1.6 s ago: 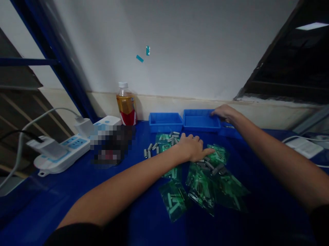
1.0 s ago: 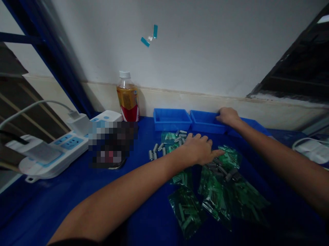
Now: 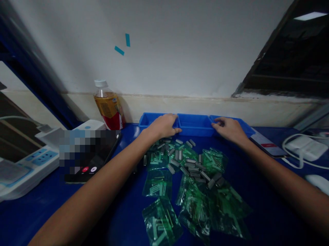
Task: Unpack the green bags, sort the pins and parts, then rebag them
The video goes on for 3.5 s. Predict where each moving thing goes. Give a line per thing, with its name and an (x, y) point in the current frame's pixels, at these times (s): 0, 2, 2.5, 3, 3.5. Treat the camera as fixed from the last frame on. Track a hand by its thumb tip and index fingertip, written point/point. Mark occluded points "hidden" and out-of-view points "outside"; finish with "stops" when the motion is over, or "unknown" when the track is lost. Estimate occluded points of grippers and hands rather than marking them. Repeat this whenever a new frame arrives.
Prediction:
blue plastic bin: (195, 125) (203, 149) stops
blue plastic bin: (235, 126) hidden (250, 126) (247, 137) (233, 141)
blue plastic bin: (156, 122) (149, 132) (149, 135) stops
bunch of small metal parts: hidden hidden (244, 124) (233, 143) (223, 150)
left hand: (181, 131)/(178, 119) (180, 144)/(178, 128) (187, 173)/(188, 160) (198, 188)/(197, 166) (202, 197)/(202, 174)

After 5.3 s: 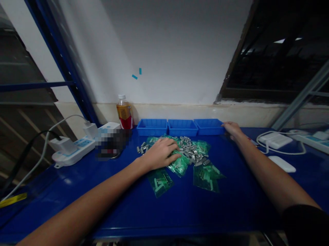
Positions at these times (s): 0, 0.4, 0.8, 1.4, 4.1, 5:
green bag of parts: hidden hidden (170, 142) (173, 137) (157, 124) (157, 124)
left hand: (181, 157)/(180, 152) (180, 153)/(177, 150) (178, 150)/(175, 148) (170, 136)/(168, 135) (181, 142)/(181, 142) (177, 149)/(177, 149)
right hand: (221, 123)/(221, 125) (220, 124)/(220, 127) (221, 124)/(221, 128) (221, 117)/(221, 122) (215, 180)/(209, 169) (180, 150)/(179, 147)

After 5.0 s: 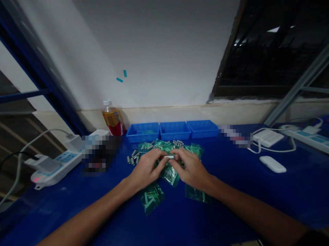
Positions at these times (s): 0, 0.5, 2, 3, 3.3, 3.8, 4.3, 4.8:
green bag of parts: (145, 147) (145, 147) (149, 131) hidden hidden hidden hidden hidden
green bag of parts: hidden hidden hidden (156, 152) (156, 154) (168, 150) (159, 152) (158, 151)
silver metal pin: (170, 157) (176, 129) hidden hidden hidden hidden hidden hidden
left hand: (168, 160)/(169, 159) (147, 143)/(142, 145) (146, 128)/(146, 129) (148, 164)/(149, 159) (153, 158)/(151, 157) (169, 165)/(168, 156) (156, 151)/(155, 151) (154, 146)/(161, 156)
right hand: (171, 161)/(170, 157) (177, 130)/(179, 132) (169, 153)/(166, 144) (162, 167)/(161, 163) (161, 163)/(161, 158) (174, 148)/(178, 137) (166, 156)/(165, 156) (171, 159)/(161, 158)

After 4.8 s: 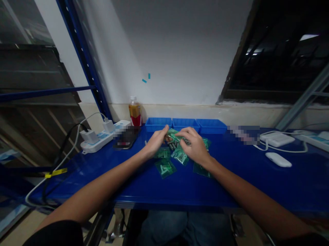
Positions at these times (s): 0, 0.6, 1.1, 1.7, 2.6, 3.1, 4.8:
green bag of parts: (172, 135) (156, 106) (158, 115) (160, 125) hidden hidden hidden
silver metal pin: hidden hidden hidden (152, 141) (174, 145) (173, 140) hidden
left hand: (170, 128)/(174, 139) (153, 110)/(154, 107) (159, 122)/(160, 118) (151, 138)/(150, 140) (173, 144)/(172, 139) (172, 142)/(172, 143) (157, 134)/(155, 135)
right hand: (183, 139)/(175, 137) (188, 133)/(184, 131) (187, 134)/(185, 134) (180, 141)/(178, 141) (175, 148)/(173, 147) (174, 144)/(175, 143) (181, 124)/(185, 124)

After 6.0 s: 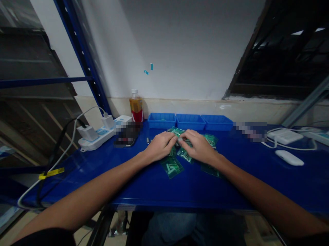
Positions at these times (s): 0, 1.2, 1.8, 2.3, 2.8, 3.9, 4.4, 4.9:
silver metal pin: (178, 139) (182, 138) (183, 138) (182, 136) (185, 137) (192, 117) (192, 119) (188, 121)
left hand: (178, 139)/(175, 145) (143, 131)/(132, 121) (144, 132)/(131, 126) (144, 131)/(135, 118) (186, 144)/(183, 138) unknown
right hand: (181, 142)/(180, 142) (182, 138)/(184, 142) (183, 138)/(185, 141) (184, 137)/(185, 141) (186, 131)/(191, 140) (192, 118)/(195, 122) (191, 119)/(195, 123) (188, 121)/(190, 123)

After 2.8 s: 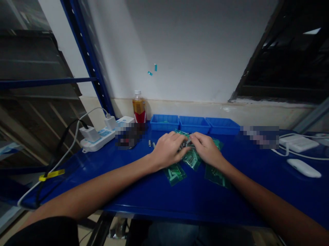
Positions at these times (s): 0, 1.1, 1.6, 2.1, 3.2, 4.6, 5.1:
silver metal pin: (189, 141) (196, 120) (196, 121) (192, 123) hidden hidden hidden
silver metal pin: hidden hidden hidden hidden (182, 141) (189, 124) hidden
right hand: (190, 135)/(195, 145) (196, 120)/(200, 125) (195, 122)/(199, 126) (192, 123)/(194, 125) (186, 151)/(184, 144) (189, 125)/(191, 126) (184, 125)/(182, 121)

